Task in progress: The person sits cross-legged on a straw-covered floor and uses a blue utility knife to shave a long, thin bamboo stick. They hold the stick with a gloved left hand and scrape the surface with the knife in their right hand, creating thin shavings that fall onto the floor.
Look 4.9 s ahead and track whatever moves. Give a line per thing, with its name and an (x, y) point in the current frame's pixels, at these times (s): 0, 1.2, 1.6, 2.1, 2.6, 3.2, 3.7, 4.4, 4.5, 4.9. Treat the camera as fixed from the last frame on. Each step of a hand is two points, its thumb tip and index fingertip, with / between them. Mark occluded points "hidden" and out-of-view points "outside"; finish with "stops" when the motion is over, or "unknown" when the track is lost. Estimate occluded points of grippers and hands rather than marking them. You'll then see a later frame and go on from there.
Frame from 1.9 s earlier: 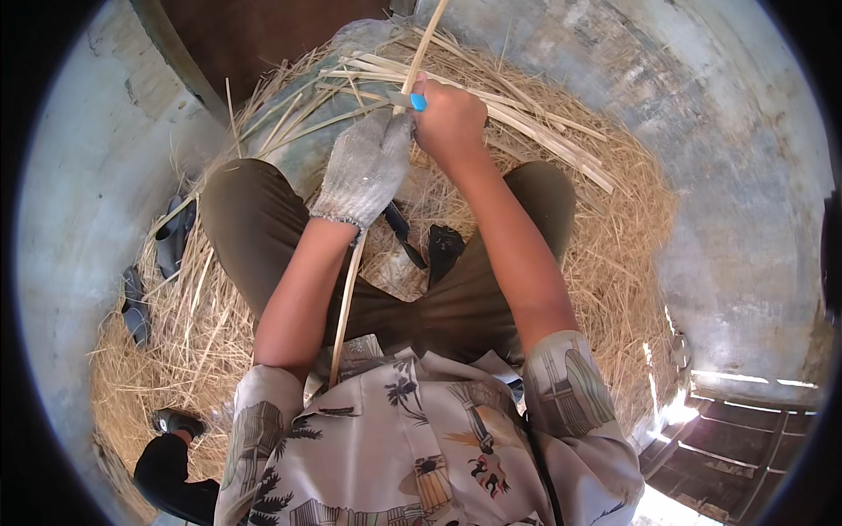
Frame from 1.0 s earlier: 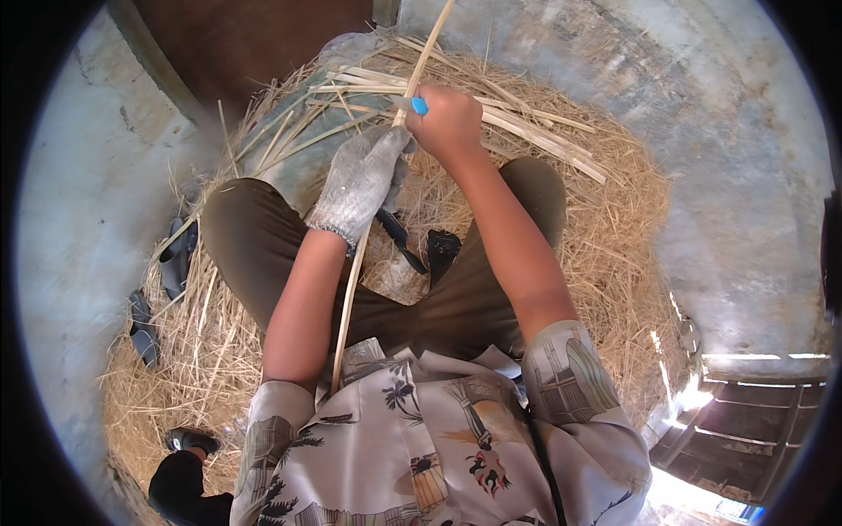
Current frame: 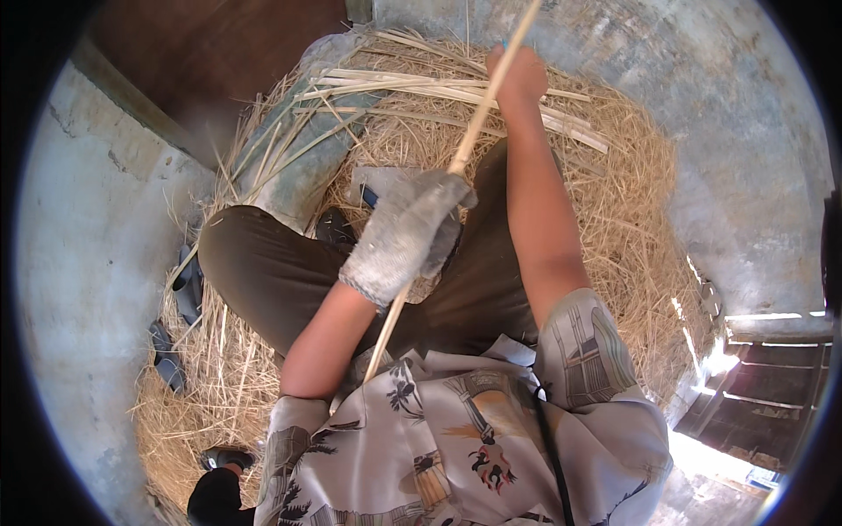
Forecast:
long thin bamboo stick: (459, 163) (397, 136) (401, 141) (397, 142) (397, 142) (420, 125) (429, 164) (396, 71) (403, 80) (439, 91)
blue utility knife: (503, 53) (437, 69) (446, 61) (444, 66) (448, 79) (479, 99) (508, 116) (470, 54) (455, 72) (468, 59)
left hand: (457, 182)/(464, 209) (405, 149)/(405, 172) (409, 158)/(403, 183) (404, 160)/(404, 178) (392, 183)/(387, 191) (397, 173)/(391, 185) (417, 207)/(411, 234) (399, 76)/(413, 90) (401, 95)/(412, 108) (431, 114)/(442, 131)
right hand: (489, 49)/(494, 60) (430, 65)/(432, 66) (440, 58)/(442, 60) (434, 62)/(435, 63) (447, 61)/(446, 66) (461, 94)/(475, 105) (486, 101)/(494, 125) (443, 29)/(442, 57) (437, 48)/(450, 67) (458, 54)/(470, 45)

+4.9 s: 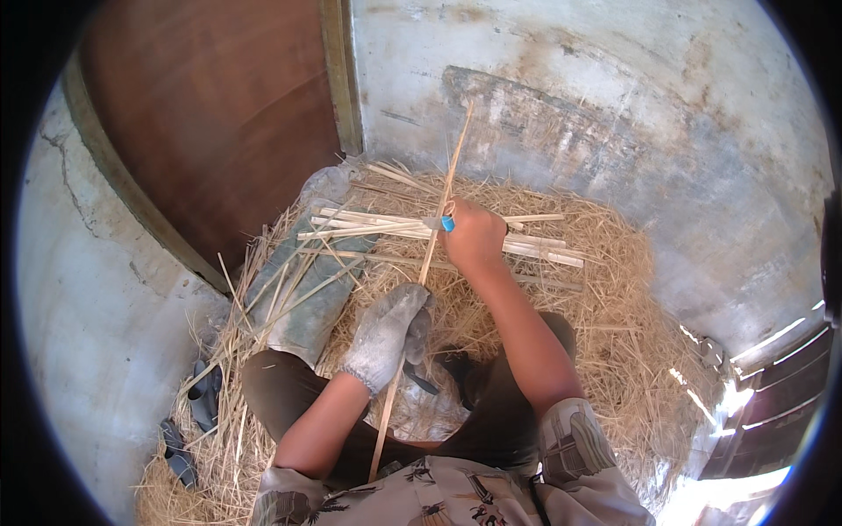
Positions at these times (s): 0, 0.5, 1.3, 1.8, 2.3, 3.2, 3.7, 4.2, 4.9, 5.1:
long thin bamboo stick: (425, 271) (482, 301) (463, 304) (422, 286) (450, 294) (407, 288) (464, 310) (426, 291) (422, 286) (417, 286)
blue utility knife: (449, 224) (557, 182) (530, 181) (457, 214) (500, 191) (434, 238) (535, 171) (498, 212) (483, 209) (459, 210)
left hand: (421, 292)/(430, 304) (461, 342)/(467, 354) (452, 353)/(436, 353) (427, 328)/(411, 335) (442, 344)/(439, 355) (401, 314)/(415, 334) (441, 356)/(451, 375) (415, 308)/(435, 334) (414, 300)/(432, 314) (407, 300)/(428, 315)
right hand: (439, 219)/(449, 209) (552, 172)/(548, 187) (528, 179)/(527, 189) (435, 202)/(451, 200) (481, 176)/(487, 188) (413, 215)/(423, 221) (524, 163)/(522, 182) (497, 160)/(481, 181) (456, 179)/(462, 195) (441, 201)/(452, 206)

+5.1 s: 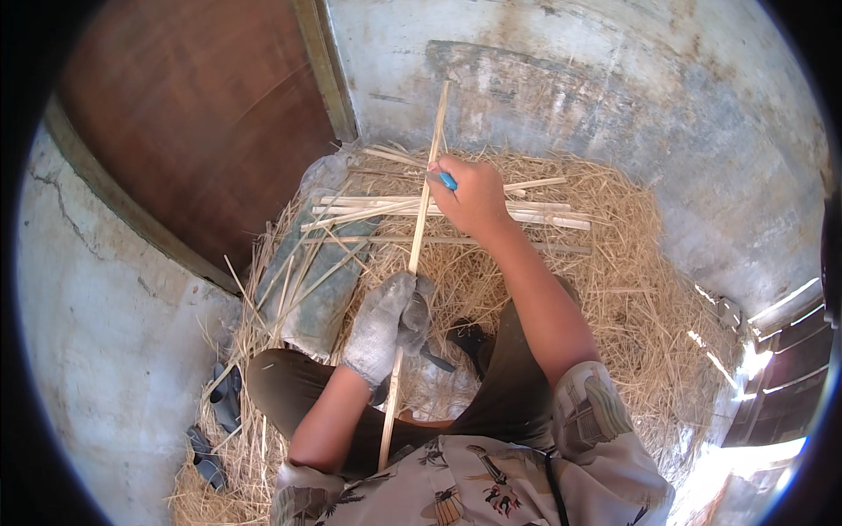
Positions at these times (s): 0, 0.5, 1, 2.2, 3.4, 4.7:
long thin bamboo stick: (413, 263) (401, 263) (450, 268) (474, 285) (380, 258) (462, 274)
blue utility knife: (449, 181) (425, 207) (506, 153) hidden (401, 236) (515, 140)
left hand: (403, 278)/(428, 291) (393, 277)/(416, 297) (435, 309)/(441, 338) (443, 339)/(441, 370) (384, 269)/(399, 275) (452, 325)/(464, 342)
right hand: (429, 174)/(441, 178) (411, 199)/(424, 197) (485, 150)/(491, 158) (533, 150)/(536, 157) (391, 241)/(397, 229) (498, 146)/(504, 154)

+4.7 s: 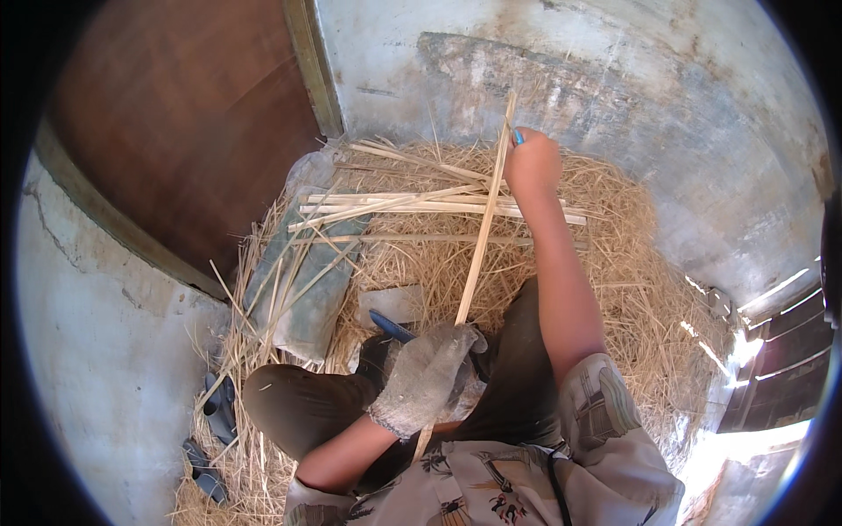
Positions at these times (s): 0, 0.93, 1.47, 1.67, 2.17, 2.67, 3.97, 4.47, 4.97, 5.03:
long thin bamboo stick: (472, 279) (409, 269) (420, 269) (424, 272) (468, 279) (423, 269) (423, 266) (416, 285) (436, 265) (420, 267)
blue utility knife: (518, 137) (428, 201) (445, 199) (449, 183) (519, 135) (450, 164) (446, 176) (448, 152) (495, 139) (490, 163)
left hand: (465, 333)/(476, 349) (425, 311)/(423, 318) (426, 330)/(428, 328) (428, 350)/(432, 331) (462, 348)/(457, 358) (440, 349)/(431, 345) (436, 331)/(431, 344) (420, 320)/(422, 340) (435, 324)/(439, 338) (421, 305)/(432, 323)
right hand: (501, 143)/(507, 152) (414, 199)/(435, 197) (427, 188)/(438, 189) (431, 180)/(443, 181) (498, 135)/(504, 147) (443, 155)/(450, 157) (434, 164)/(442, 171) (449, 155)/(453, 158) (475, 141)/(485, 153) (467, 132)/(471, 151)

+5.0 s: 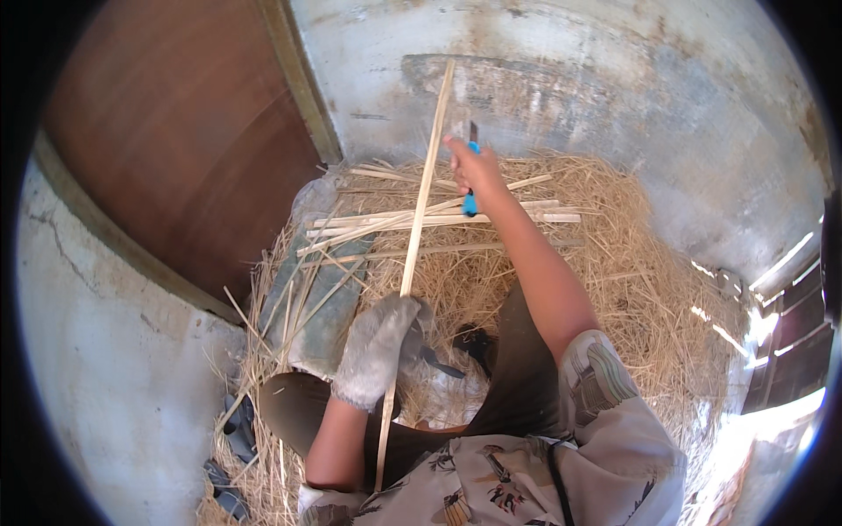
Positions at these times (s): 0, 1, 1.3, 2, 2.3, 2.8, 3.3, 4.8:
long thin bamboo stick: (409, 270) (422, 284) (404, 275) (363, 282) (346, 278) (355, 280) (359, 281) (350, 285)
blue utility knife: (472, 171) (467, 182) (456, 183) (378, 264) (359, 264) (371, 259) (378, 272) (376, 264)
left hand: (412, 303)/(426, 320) (417, 303)/(431, 317) (399, 291)/(420, 304) (367, 292)/(366, 290) (355, 286)/(355, 288) (360, 293)/(362, 292) (360, 294)/(373, 299) (352, 294)/(372, 305)
right hand: (447, 145)/(453, 162) (455, 135)/(442, 147) (430, 151)/(421, 168) (373, 265)/(375, 257) (363, 262)/(367, 258) (362, 247)/(366, 244) (373, 271)/(372, 266) (374, 239)/(380, 251)

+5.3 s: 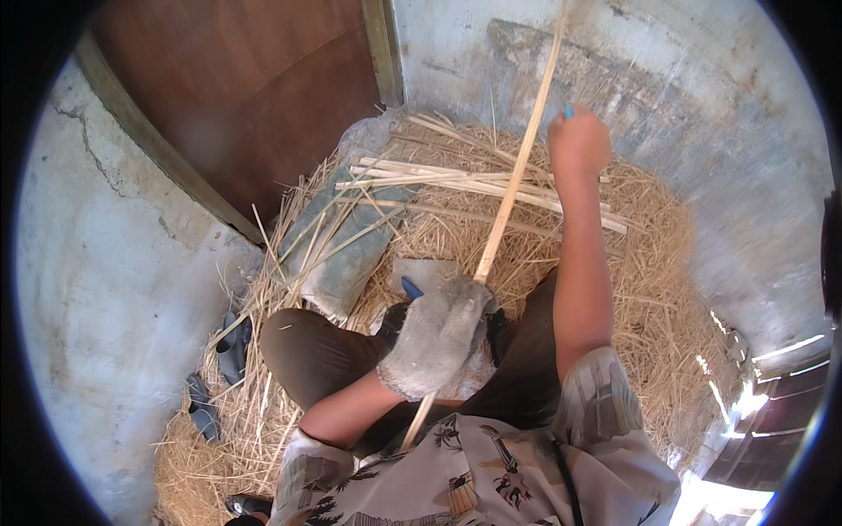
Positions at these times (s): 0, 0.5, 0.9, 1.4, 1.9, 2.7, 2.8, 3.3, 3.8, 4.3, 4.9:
long thin bamboo stick: (495, 241) (412, 221) (406, 226) (482, 244) (421, 223) (445, 237) (470, 240) (409, 221) (415, 223) (477, 233) (476, 236)
blue utility knife: (570, 114) (442, 205) (433, 205) (524, 147) (447, 200) (487, 148) (523, 136) (424, 224) (431, 201) (522, 141) (533, 130)
left hand: (480, 288)/(481, 295) (414, 233)/(430, 248) (410, 244)/(412, 248) (476, 286)/(473, 283) (418, 236)/(432, 249) (438, 262)/(448, 268) (456, 274)/(466, 280) (406, 240)/(418, 249) (409, 241)/(420, 249) (460, 277)/(463, 283) (461, 305)/(453, 292)
right hand: (548, 122)/(549, 130) (434, 201)/(440, 201) (430, 192)/(436, 196) (506, 144)/(512, 155) (430, 197)/(442, 199) (480, 156)/(485, 160) (503, 137)/(508, 145) (425, 211)/(427, 207) (430, 180)/(437, 186) (504, 146)/(511, 150) (525, 131)/(530, 135)

